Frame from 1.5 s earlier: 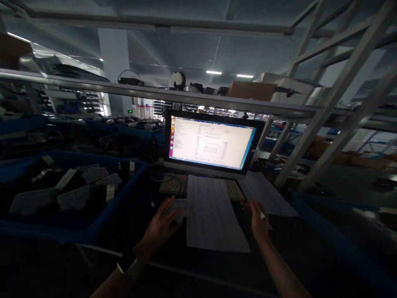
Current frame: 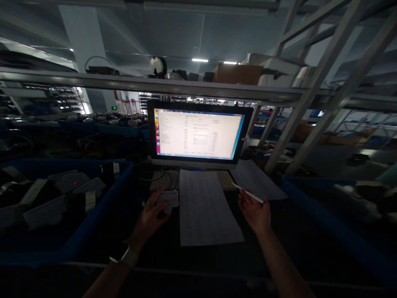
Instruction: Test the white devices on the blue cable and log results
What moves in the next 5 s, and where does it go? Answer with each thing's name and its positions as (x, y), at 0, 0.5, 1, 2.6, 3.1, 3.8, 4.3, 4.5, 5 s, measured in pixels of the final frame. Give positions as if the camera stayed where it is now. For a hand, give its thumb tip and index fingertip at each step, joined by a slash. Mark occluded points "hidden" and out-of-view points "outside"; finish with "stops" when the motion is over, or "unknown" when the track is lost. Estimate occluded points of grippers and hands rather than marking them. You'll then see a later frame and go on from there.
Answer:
white pen: (248, 194) (249, 190) (251, 189) (246, 192) (247, 187) (262, 208) stops
blue cable: (141, 178) (141, 178) (141, 178) (141, 178) (141, 178) (141, 178) (141, 178) (141, 178) (134, 172)
right hand: (261, 194)/(248, 190) (269, 195)/(252, 189) (270, 194)/(248, 186) (264, 191)/(253, 186) (269, 194)/(257, 189) (265, 201)/(259, 203) (264, 201)/(259, 202) (263, 200)/(259, 203) (262, 197)/(258, 203)

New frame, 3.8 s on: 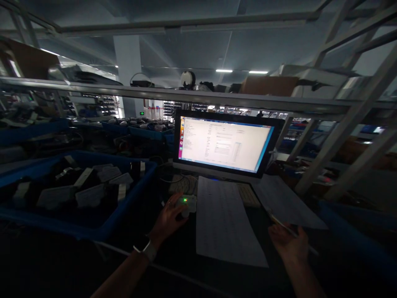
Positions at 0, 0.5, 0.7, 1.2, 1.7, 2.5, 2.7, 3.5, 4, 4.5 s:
white pen: (292, 233) (290, 230) (290, 229) (292, 231) (291, 231) (338, 245) (346, 254) (342, 256) stops
blue cable: (163, 180) (163, 180) (163, 180) (158, 172) (180, 165) (177, 170) (179, 172) (181, 175) stops
left hand: (184, 215)/(187, 206) (181, 208)/(179, 199) (167, 198)/(157, 202) (173, 197)/(169, 197) (180, 195)/(179, 191) (177, 200)/(175, 193) stops
right hand: (296, 225)/(288, 226) (294, 224)/(287, 225) (293, 223)/(287, 226) (291, 219)/(286, 226) (291, 220)/(285, 225) (316, 226)/(314, 219) (318, 244)/(331, 235) (323, 248)/(327, 239) stops

